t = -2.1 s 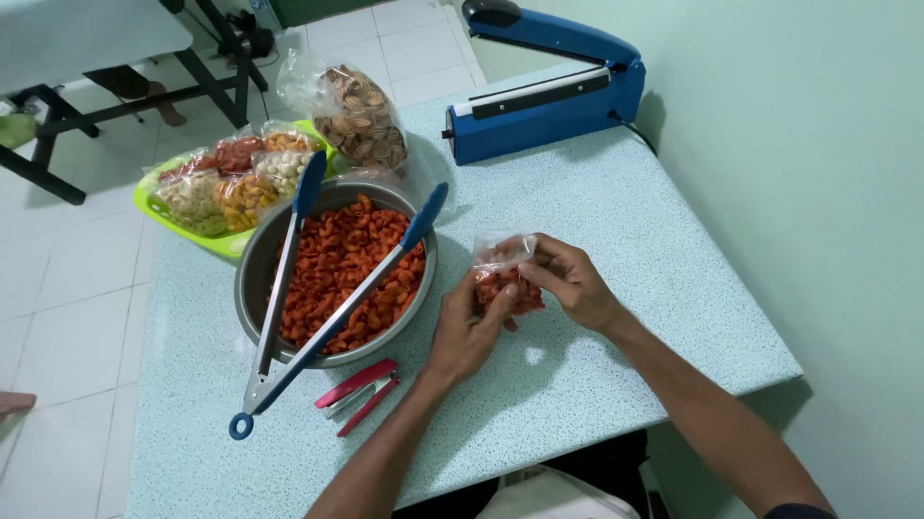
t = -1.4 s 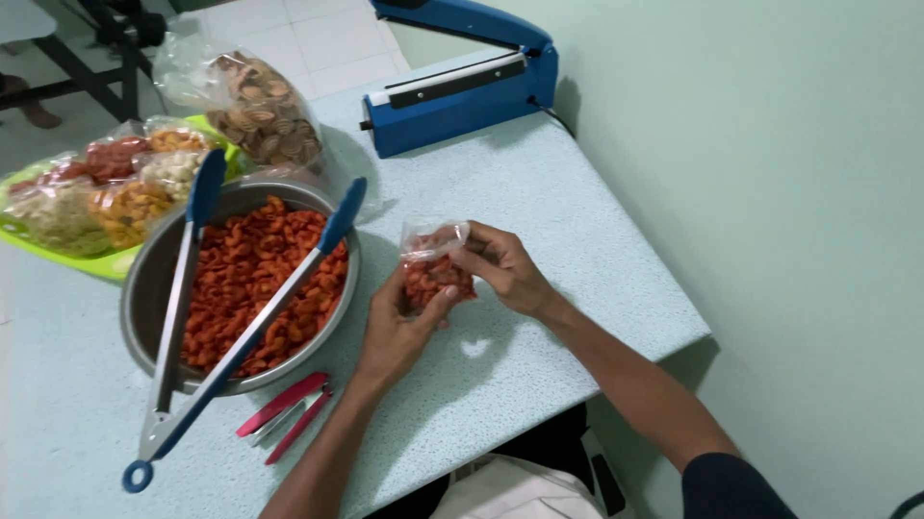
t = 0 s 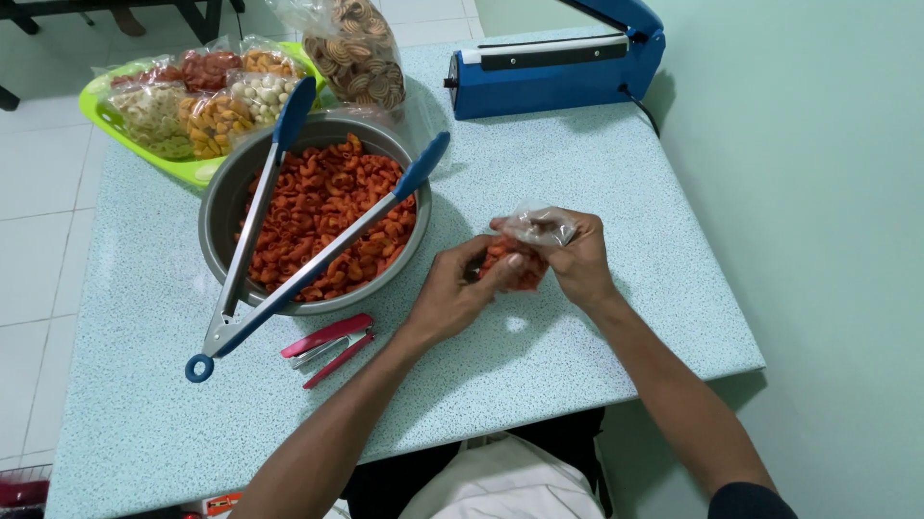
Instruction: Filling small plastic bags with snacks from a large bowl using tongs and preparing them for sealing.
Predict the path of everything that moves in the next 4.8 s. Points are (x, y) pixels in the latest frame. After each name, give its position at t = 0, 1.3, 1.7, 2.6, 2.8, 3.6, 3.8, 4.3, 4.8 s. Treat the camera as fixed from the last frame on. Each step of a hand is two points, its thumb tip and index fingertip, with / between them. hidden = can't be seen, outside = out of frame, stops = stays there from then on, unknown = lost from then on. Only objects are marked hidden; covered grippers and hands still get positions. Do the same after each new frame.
left hand: (519, 263)/(518, 254) (510, 254)/(510, 251) (495, 258)/(486, 210) (516, 271)/(523, 268) (520, 273)/(530, 273) (521, 277)/(524, 272) (512, 270)/(519, 266) (517, 268)/(512, 253) (504, 271)/(510, 245)
right hand: (498, 236)/(505, 232) (528, 246)/(522, 239) (524, 223)/(510, 229) (530, 226)/(530, 200) (517, 238)/(526, 208) (521, 223)/(525, 220) (526, 222)/(530, 220) (522, 228)/(527, 221) (527, 221)/(533, 213)

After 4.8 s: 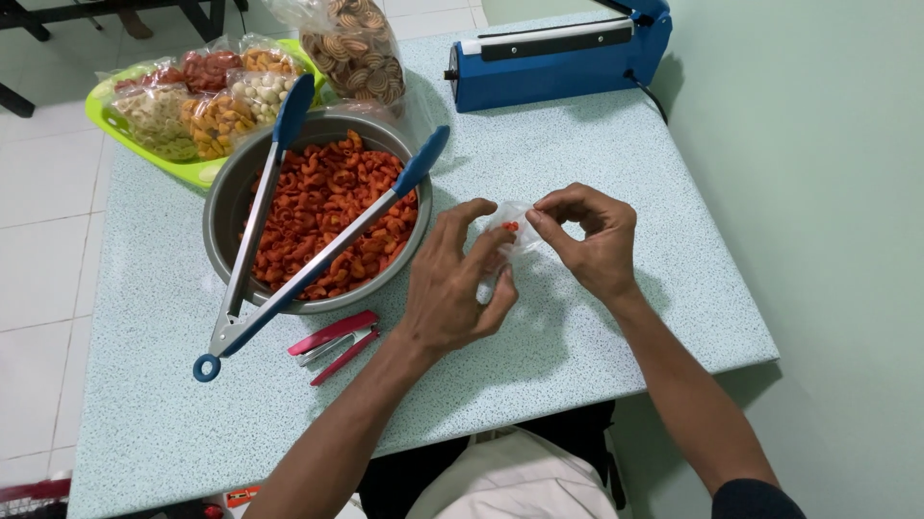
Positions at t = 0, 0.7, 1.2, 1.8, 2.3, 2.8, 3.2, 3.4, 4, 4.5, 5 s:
small clear bag of red snacks: (508, 236) (515, 245) (518, 250) (516, 258) (507, 260) (499, 252) (507, 245) (505, 258) (511, 250) (503, 251) (501, 252)
left hand: (507, 265)/(513, 239) (505, 262)/(512, 256) (521, 270)/(509, 253) (528, 273)/(517, 249) (537, 274)/(511, 241) (520, 252)/(503, 244) (514, 260)/(506, 258) (514, 260)/(504, 249) (494, 259)/(502, 241) (402, 348)/(389, 340) (321, 318)/(192, 302)
right hand: (529, 214)/(535, 206) (529, 217)/(534, 182) (485, 300)/(473, 219) (486, 314)/(469, 247) (479, 303)/(471, 238) (477, 290)/(470, 237) (473, 297)/(476, 244) (475, 303)/(479, 258) (473, 289)/(478, 251) (472, 293)/(480, 257) (469, 297)/(479, 262)

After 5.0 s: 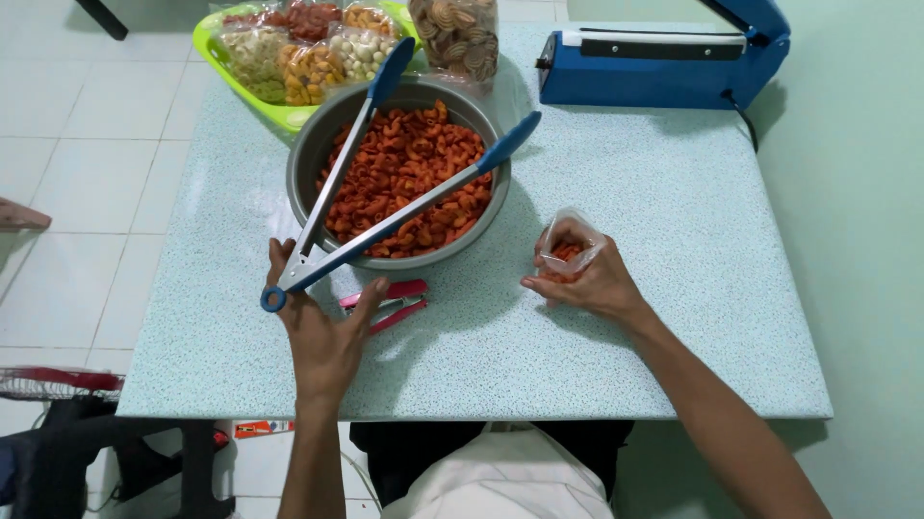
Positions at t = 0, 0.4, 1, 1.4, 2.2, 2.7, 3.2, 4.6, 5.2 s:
small clear bag of red snacks: (567, 249) (565, 250) (566, 250) (564, 251) (558, 247) (554, 249) (555, 225) (533, 234) (533, 234)
metal tongs with blue tips: (375, 187) (372, 190) (298, 219) (299, 208) (334, 76) (305, 82) (278, 82) (270, 91) (294, 106)
left hand: (385, 278)/(272, 240) (364, 253)/(285, 200) (276, 249)/(227, 203) (393, 233)/(260, 169) (432, 139)/(354, 67) (393, 122)/(321, 81) (376, 100)/(306, 74) (394, 119)/(288, 65) (423, 145)/(275, 83)
right hand: (527, 287)/(543, 256) (526, 293)/(540, 258) (530, 294)/(540, 256) (525, 290)/(539, 256) (521, 282)/(534, 250) (520, 279)/(533, 250) (522, 261)/(531, 229) (502, 264)/(508, 234) (502, 270)/(507, 229)

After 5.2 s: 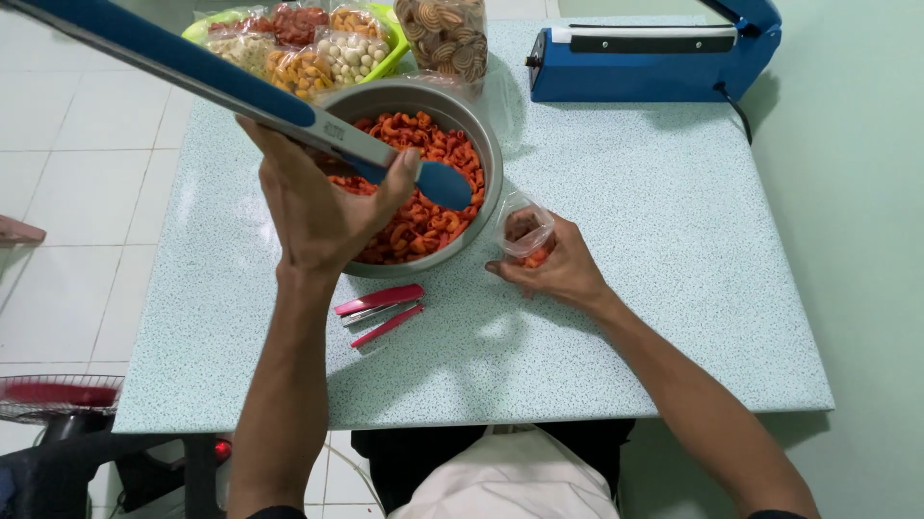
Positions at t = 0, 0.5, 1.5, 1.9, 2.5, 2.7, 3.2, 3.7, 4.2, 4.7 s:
small clear bag of red snacks: (527, 235) (527, 235) (524, 238) (526, 240) (525, 242) (525, 243) (519, 254) (521, 266) (519, 245) (519, 244)
metal tongs with blue tips: (274, 111) (279, 94) (255, 95) (249, 98) (260, 105) (274, 111) (314, 132) (302, 157) (271, 104) (261, 103)
left hand: (412, 148)/(254, 87) (389, 133)/(279, 70) (372, 123)/(316, 92) (355, 122)/(304, 83) (357, 131)/(307, 99) (366, 127)/(325, 107) (445, 170)/(391, 134) (452, 204)/(384, 147) (398, 131)/(300, 94) (379, 133)/(309, 107)
right hand: (496, 272)/(500, 230) (498, 271)/(502, 226) (493, 270)/(499, 241) (494, 270)/(500, 240) (493, 270)/(501, 241) (490, 274)/(497, 241) (486, 280)/(499, 254) (484, 275)/(492, 239) (489, 281)/(496, 247) (488, 282)/(495, 249)

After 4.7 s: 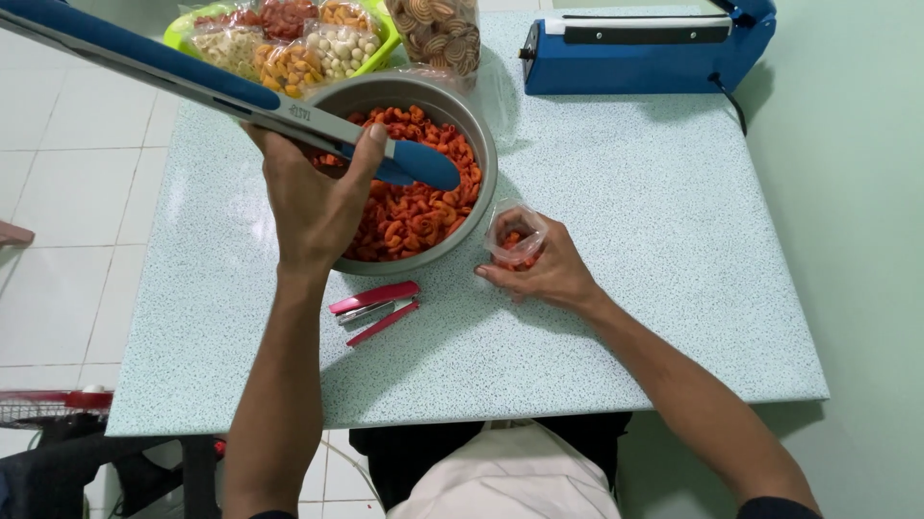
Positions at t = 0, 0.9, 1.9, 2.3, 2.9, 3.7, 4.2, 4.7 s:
small clear bag of red snacks: (514, 239) (515, 240) (514, 261) (517, 236) stops
metal tongs with blue tips: (248, 98) (244, 102) (297, 141) (294, 163) (244, 107) (268, 105) (276, 105) (253, 103)
left hand: (370, 127)/(298, 102) (350, 138)/(310, 116) (435, 183)/(379, 132) (460, 234)/(394, 147) (375, 122)/(285, 92) (381, 138)/(313, 105) (384, 138)/(322, 107) (355, 137)/(314, 116)

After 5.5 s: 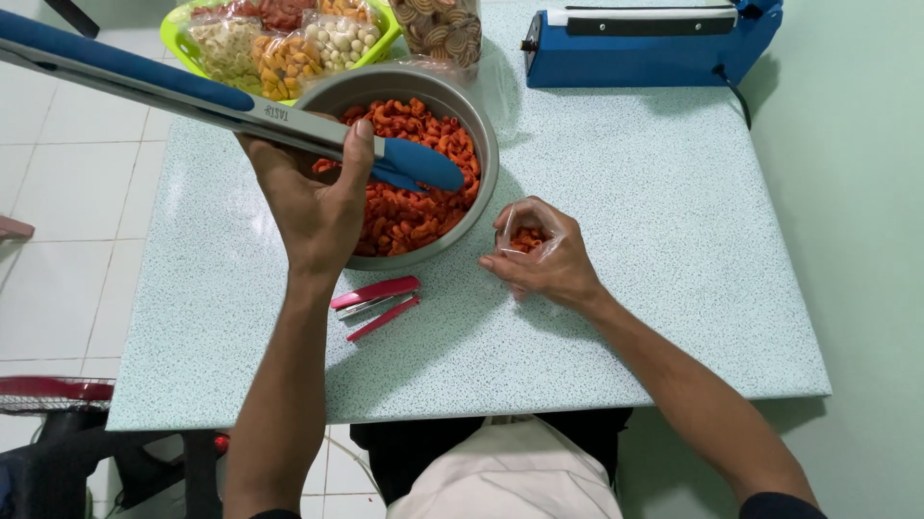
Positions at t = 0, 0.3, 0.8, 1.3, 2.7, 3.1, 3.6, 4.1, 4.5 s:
small clear bag of red snacks: (527, 239) (521, 244) (516, 252) (513, 263) (520, 243) (525, 240) (529, 241) (567, 221) (605, 204)
metal tongs with blue tips: (231, 104) (231, 109) (307, 121) (296, 150) (327, 163) (359, 175) (375, 193) stops
left hand: (355, 128)/(300, 102) (340, 131)/(291, 100) (428, 161)/(385, 136) (446, 189)/(383, 140) (433, 189)/(320, 97) (396, 233)/(327, 127) (283, 264)/(253, 179) (557, 296)/(546, 259) (587, 267)/(578, 221)
right hand: (489, 267)/(499, 231) (479, 274)/(490, 240) (474, 273)/(485, 236) (483, 271)/(491, 231) (480, 267)/(494, 239) (483, 266)/(496, 242) (486, 262)/(501, 240) (528, 236)/(541, 206) (552, 217)/(582, 182)

